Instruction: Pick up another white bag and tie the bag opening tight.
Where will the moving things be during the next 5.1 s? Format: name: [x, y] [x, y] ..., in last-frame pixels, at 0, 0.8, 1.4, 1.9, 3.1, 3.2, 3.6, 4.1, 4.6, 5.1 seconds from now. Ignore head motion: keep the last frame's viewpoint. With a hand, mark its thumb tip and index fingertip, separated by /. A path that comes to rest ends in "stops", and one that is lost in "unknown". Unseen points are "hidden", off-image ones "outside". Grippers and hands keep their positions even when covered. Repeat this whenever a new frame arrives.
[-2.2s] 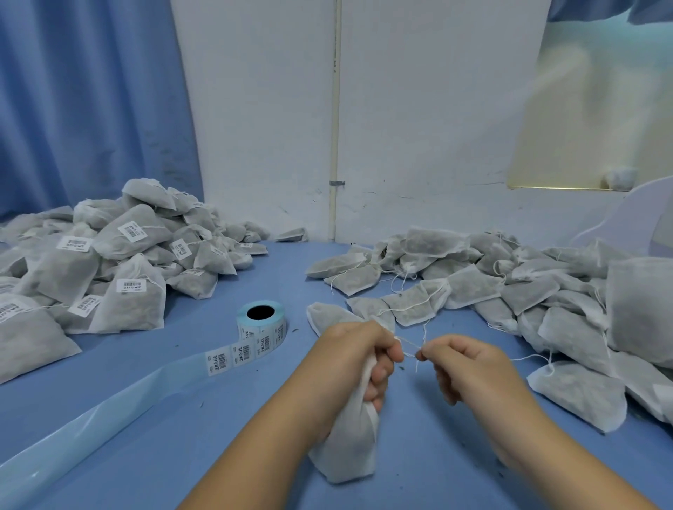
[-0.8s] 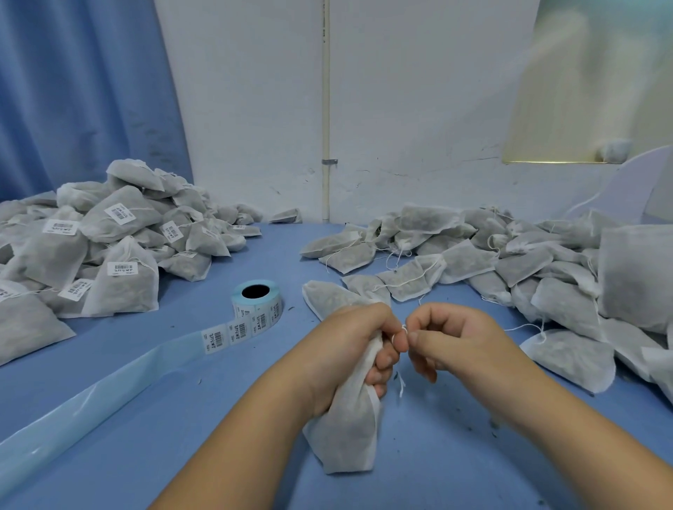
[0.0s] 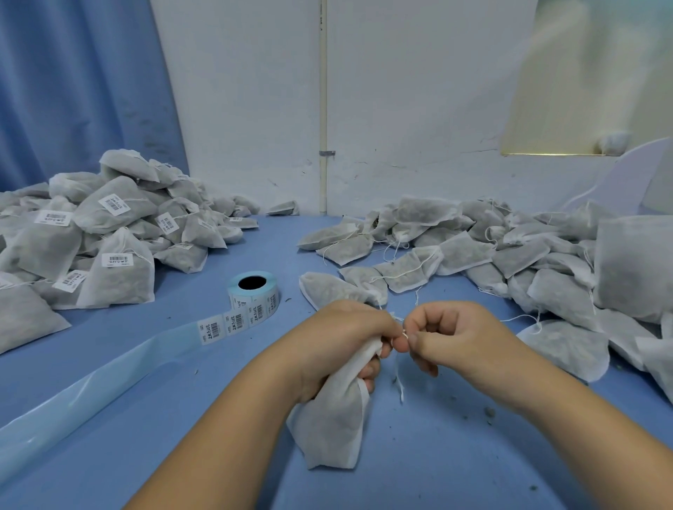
white drawstring bag: [335, 412] [339, 413] [347, 420] [343, 418] [350, 423] [353, 423] [354, 415] [354, 412] [346, 411] [332, 396]
left hand: [401, 338]/[405, 352] [405, 314]/[399, 328] [406, 313]/[394, 337] [403, 312]/[390, 333] [403, 310]/[404, 329] [403, 308]/[406, 326] [397, 301]/[398, 325] [403, 300]/[407, 322] [397, 300]/[403, 320] [385, 290]/[385, 313]
right hand: [404, 342]/[401, 351] [408, 334]/[409, 324] [407, 325]/[398, 320] [402, 329]/[401, 343] [403, 316]/[404, 327] [405, 315]/[406, 319] [403, 317]/[394, 320] [414, 313]/[412, 324] [432, 301]/[441, 305] [442, 317]/[449, 318]

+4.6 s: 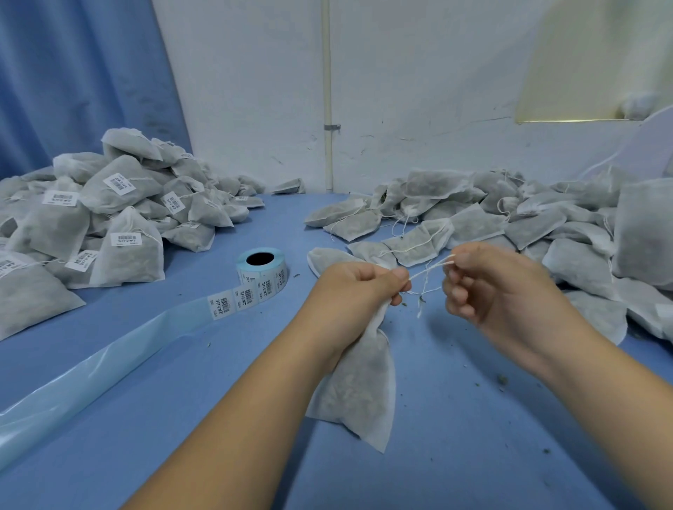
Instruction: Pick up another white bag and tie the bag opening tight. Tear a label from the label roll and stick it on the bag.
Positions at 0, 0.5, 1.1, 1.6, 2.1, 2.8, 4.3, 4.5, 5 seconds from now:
white drawstring bag: [357, 379] [343, 364] [342, 358] [359, 348] [385, 321] [397, 310] [175, 334] [169, 339] [159, 325]
left hand: [407, 270]/[413, 290] [395, 260]/[395, 283] [413, 289]/[410, 293] [410, 328]/[410, 310] [384, 278]/[383, 299] [407, 283]/[407, 284] [189, 308]/[163, 318] [184, 318]/[155, 326] [171, 309]/[192, 309]
right hand: [444, 269]/[453, 273] [456, 282]/[462, 284] [476, 265]/[491, 273] [484, 249]/[503, 257] [419, 287]/[432, 303] [412, 313]/[418, 311] [221, 298]/[220, 308] [224, 293]/[221, 304] [233, 302]/[233, 297]

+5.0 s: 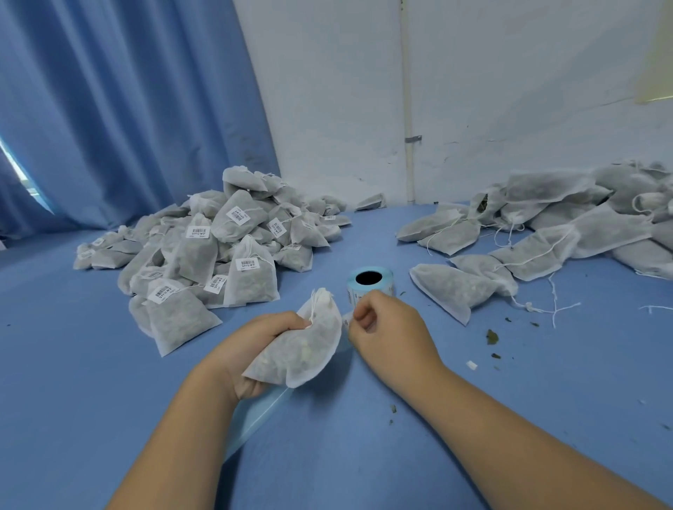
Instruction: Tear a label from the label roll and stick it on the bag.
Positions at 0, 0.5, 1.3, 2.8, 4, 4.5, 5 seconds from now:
white drawstring bag: [302, 346] [311, 346] [315, 352] [443, 313] [467, 326] [465, 325] [471, 331]
white barcode label: [347, 322] hidden hidden [510, 285] [502, 284] [474, 302] [471, 303]
left hand: [310, 330]/[329, 331] [321, 332]/[337, 331] [321, 332]/[322, 343] [434, 291]/[430, 305] [452, 303]/[434, 299] [461, 302]/[442, 300] [459, 305]/[458, 308]
right hand: [355, 322]/[355, 317] [346, 324]/[347, 325] [351, 326]/[350, 340] [534, 299]/[521, 301] [519, 293]/[517, 301] [480, 310]/[481, 316] [472, 322]/[460, 313]

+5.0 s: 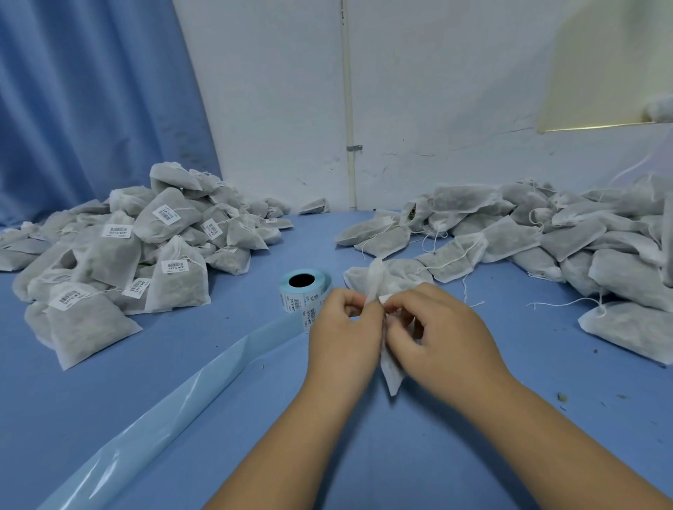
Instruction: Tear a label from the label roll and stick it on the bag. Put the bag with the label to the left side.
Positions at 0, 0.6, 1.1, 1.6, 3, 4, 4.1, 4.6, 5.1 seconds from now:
white drawstring bag: [386, 328] [394, 334] [402, 340] [404, 346] [206, 294] [142, 299] stops
white barcode label: [385, 302] [390, 303] [399, 313] [399, 316] [198, 271] [141, 283] stops
left hand: [377, 305]/[376, 307] [378, 296]/[380, 305] [387, 300]/[391, 314] [398, 301]/[394, 320] [171, 311]/[179, 310] [180, 284]/[192, 272] [240, 283]/[253, 270] [483, 323]/[500, 314] [484, 335]/[508, 330]
right hand: [386, 320]/[377, 312] [386, 303]/[402, 294] [400, 292]/[400, 321] [398, 290]/[420, 331] [273, 267]/[263, 284] [283, 295]/[268, 307] [306, 296]/[295, 307] [564, 322]/[537, 323] [630, 317]/outside

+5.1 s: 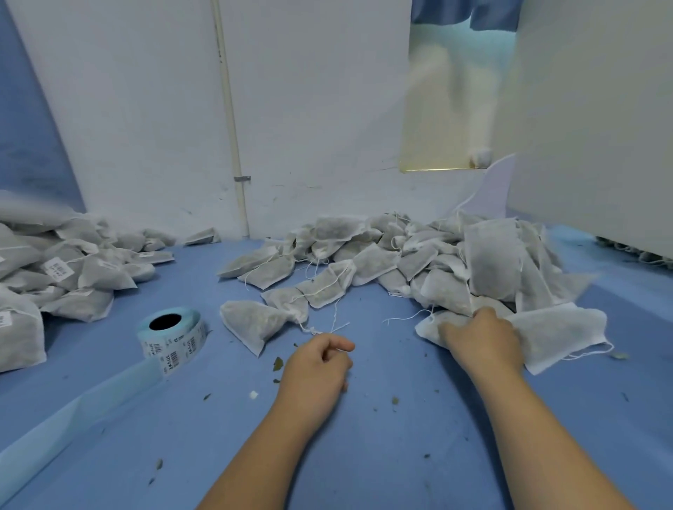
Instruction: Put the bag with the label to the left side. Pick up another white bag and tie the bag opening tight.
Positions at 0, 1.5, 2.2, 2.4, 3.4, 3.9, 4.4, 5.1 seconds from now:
white drawstring bag: [447, 328] [308, 346] [290, 366] [271, 347] [235, 382] [237, 383] [235, 384] [238, 390]
left hand: [337, 355]/[354, 349] [319, 318]/[332, 319] [301, 336]/[304, 342] [277, 338]/[302, 328] [333, 346]/[334, 360] [337, 354]/[353, 368] [338, 349]/[345, 358] [342, 329]/[355, 340]
right hand: [446, 323]/[476, 325] [360, 320]/[359, 293] [344, 338]/[336, 351] [351, 333]/[342, 350] [349, 326]/[353, 335] [350, 322]/[352, 332] [353, 322]/[355, 334] [343, 326]/[344, 342]

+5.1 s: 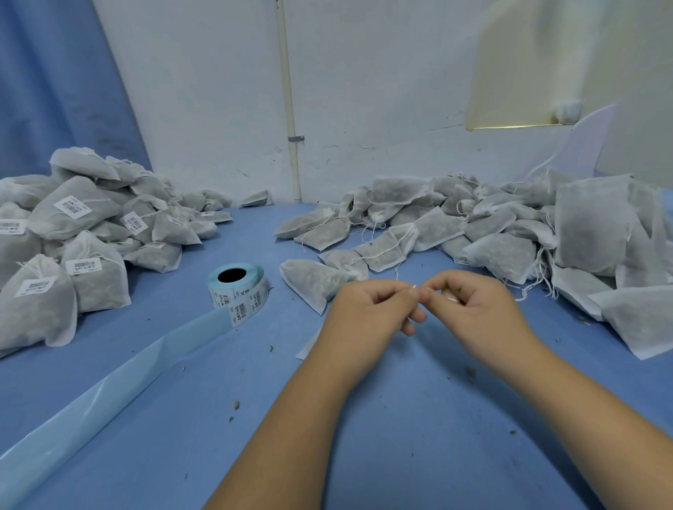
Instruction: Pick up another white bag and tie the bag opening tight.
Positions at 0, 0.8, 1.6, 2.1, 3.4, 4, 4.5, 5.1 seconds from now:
white drawstring bag: [312, 343] [318, 340] [377, 340] [381, 344] [325, 341] [387, 363] [381, 367] [385, 372]
left hand: [420, 291]/[437, 303] [418, 307]/[411, 333] [401, 295]/[412, 309] [407, 298]/[415, 316] [424, 320]/[431, 342] [433, 321]/[436, 339] [428, 330]/[424, 347] [439, 337]/[428, 357]
right hand: [417, 289]/[419, 305] [430, 301]/[429, 314] [434, 288]/[427, 286] [416, 305]/[416, 312] [422, 329]/[426, 331] [440, 338]/[429, 335] [440, 341]/[431, 341] [454, 350]/[438, 353]

